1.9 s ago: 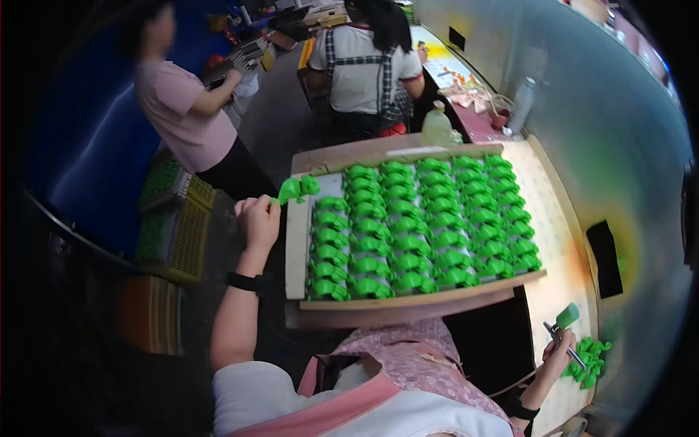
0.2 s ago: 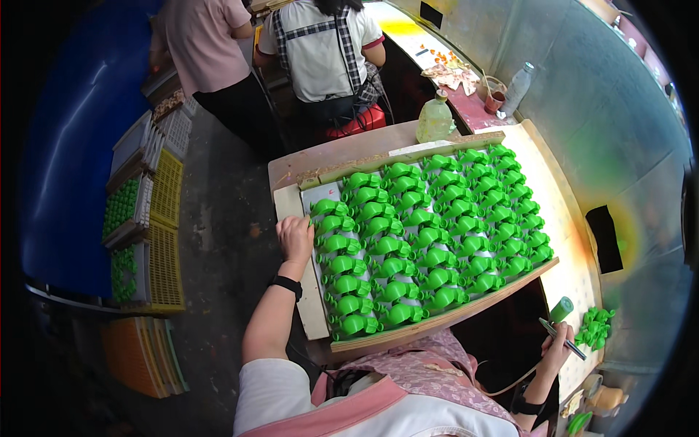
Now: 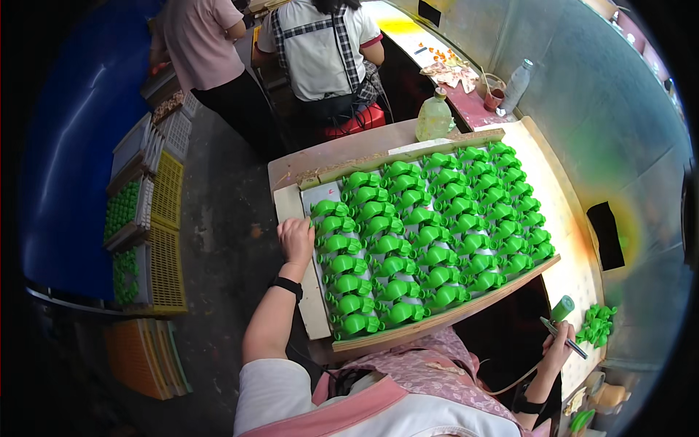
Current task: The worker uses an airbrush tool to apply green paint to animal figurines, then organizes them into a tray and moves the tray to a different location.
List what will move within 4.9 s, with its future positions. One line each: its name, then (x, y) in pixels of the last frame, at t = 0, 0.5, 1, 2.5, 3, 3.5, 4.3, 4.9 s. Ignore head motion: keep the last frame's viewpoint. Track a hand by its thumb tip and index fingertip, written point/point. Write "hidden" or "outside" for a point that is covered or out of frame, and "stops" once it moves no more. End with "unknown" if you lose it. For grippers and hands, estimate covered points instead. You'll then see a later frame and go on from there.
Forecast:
silver airbrush with green paint cup: (559, 329) (560, 324) (561, 319) (601, 368) (583, 401) (581, 405) (575, 407) (598, 383)
green dinosaur figurine: (328, 209) (329, 210) (369, 216) hidden hidden hidden hidden hidden
green dinosaur figurine: hidden hidden hidden (593, 312) (593, 312) (601, 316) (587, 306) (603, 285)
left hand: (312, 229)/(309, 220) (310, 234)/(307, 219) (349, 301)/(344, 265) unknown

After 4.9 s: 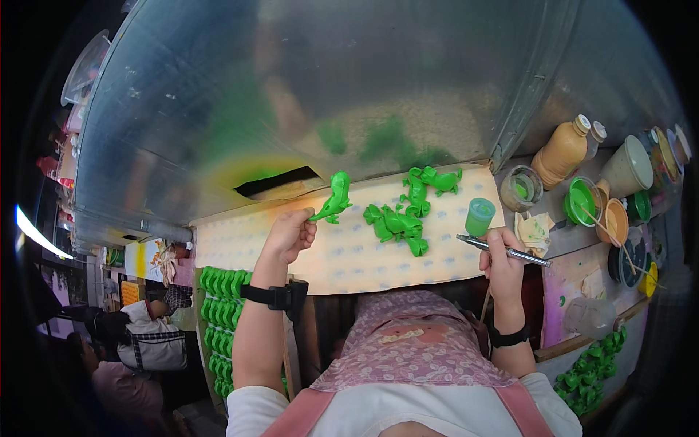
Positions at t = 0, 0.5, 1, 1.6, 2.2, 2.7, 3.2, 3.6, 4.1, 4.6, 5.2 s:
silver airbrush with green paint cup: (490, 244) (310, 213) (275, 245) (289, 259) (286, 250) (285, 251) (289, 248) (294, 244) (283, 239) (283, 241) (276, 241)
green dinosaur figurine: (335, 200) (261, 231) (259, 224) (259, 217) (261, 217) (264, 218) (269, 220) (278, 222) stops
left hand: (311, 209)/(311, 221) (269, 255)/(278, 261) (269, 245)/(280, 251) (275, 241)/(285, 248) (276, 243)/(288, 249) (279, 244)/(291, 250) (280, 246)/(293, 253) (283, 247)/(294, 256) stops
right hand: (492, 230)/(481, 241) (299, 208)/(308, 212) (264, 241)/(276, 244) (279, 250)/(291, 254) (279, 241)/(292, 246) (277, 242)/(292, 248) (280, 241)/(292, 244) (282, 237)/(292, 237) (271, 232)/(283, 233) (272, 234)/(288, 235) (267, 234)/(287, 239)

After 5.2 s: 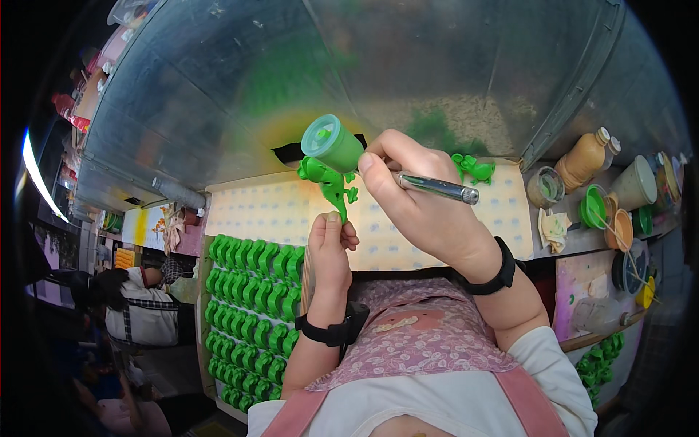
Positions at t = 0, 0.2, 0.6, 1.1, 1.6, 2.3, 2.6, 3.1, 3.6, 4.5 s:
silver airbrush with green paint cup: (375, 172) (373, 175) (384, 171) (386, 185) (395, 169) (415, 176) (417, 186) (418, 203) (420, 196) (438, 169)
green dinosaur figurine: (331, 185) (331, 188) (334, 185) (336, 191) (340, 183) (338, 188) (338, 189) (332, 190) (341, 191) (370, 189)
left hand: (333, 212)/(343, 221) (333, 212)/(343, 221) (332, 212)/(344, 222) (335, 214)/(345, 223) (340, 214)/(351, 223) (337, 216)/(350, 230) (339, 217)/(349, 232) (341, 218)/(350, 235) (344, 217)/(354, 234) (362, 217)/(368, 235)
right hand: (371, 161)/(383, 173) (371, 163)/(378, 170) (379, 163)/(386, 171) (378, 173)/(380, 179) (386, 156)/(391, 167) (410, 168)/(411, 178) (412, 179)/(413, 187) (412, 190)/(420, 199) (414, 186)/(420, 195) (426, 155)/(425, 171)

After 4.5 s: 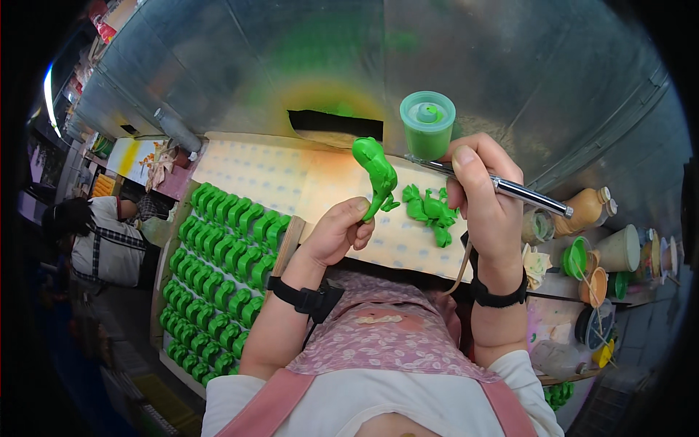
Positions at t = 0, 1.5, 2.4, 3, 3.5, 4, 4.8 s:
silver airbrush with green paint cup: (464, 172) (424, 196) (436, 209) (431, 210) (443, 203) (457, 212) (489, 229)
green dinosaur figurine: (379, 175) (368, 173) (343, 153) (347, 154) (351, 157) (349, 155) (367, 200)
left hand: (364, 200)/(365, 219) (357, 194)/(360, 208) (344, 190)/(342, 203) (347, 188)/(350, 201) (347, 188)/(356, 202) (341, 184)/(340, 196) (333, 200)/(325, 189)
right hand: (459, 155)/(450, 170) (419, 182)/(421, 192) (433, 198)/(426, 205) (429, 197)/(421, 202) (437, 187)/(432, 192) (456, 196)/(445, 206) (485, 214)/(478, 224)

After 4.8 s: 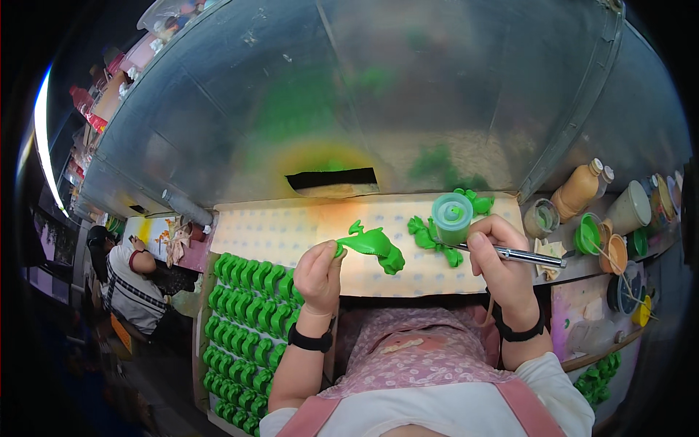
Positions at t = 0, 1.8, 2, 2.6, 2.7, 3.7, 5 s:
silver airbrush with green paint cup: (481, 247) (466, 219) (474, 219) (451, 234) (446, 243) (391, 351) (568, 212)
green dinosaur figurine: (372, 245) (393, 220) (395, 223) (288, 324) (275, 342) (210, 395) (214, 398)
left hand: (343, 251)/(333, 244) (384, 238)/(380, 249) (386, 244)/(382, 256) (291, 347)/(291, 357) (274, 366)/(276, 376) (215, 407)/(217, 411) outside
right hand: (472, 235)/(471, 244) (461, 208)/(455, 217) (465, 211)/(461, 220) (462, 216)/(447, 227) (452, 224)/(437, 234) (386, 344)/(386, 347) (560, 217)/(560, 216)

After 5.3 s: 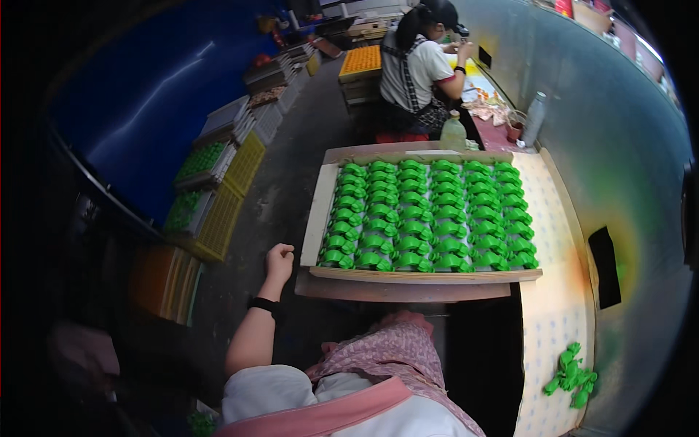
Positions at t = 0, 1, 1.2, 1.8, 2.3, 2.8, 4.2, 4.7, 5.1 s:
left hand: (290, 254)/(291, 249) (255, 378)/(255, 380) (256, 383)/(259, 388) (200, 272)/(203, 275) (195, 258)/(196, 259) (167, 260)/(172, 266) (192, 280)/(192, 280) (219, 349)/(219, 347) (255, 361)/(258, 359)
right hand: outside (220, 286)/(222, 282) (207, 288)/(210, 285) (207, 213)/(211, 213) (198, 190)/(201, 191) (180, 215)/(181, 218) (187, 205)/(186, 212) (178, 251)/(183, 258) (185, 315)/(188, 321)

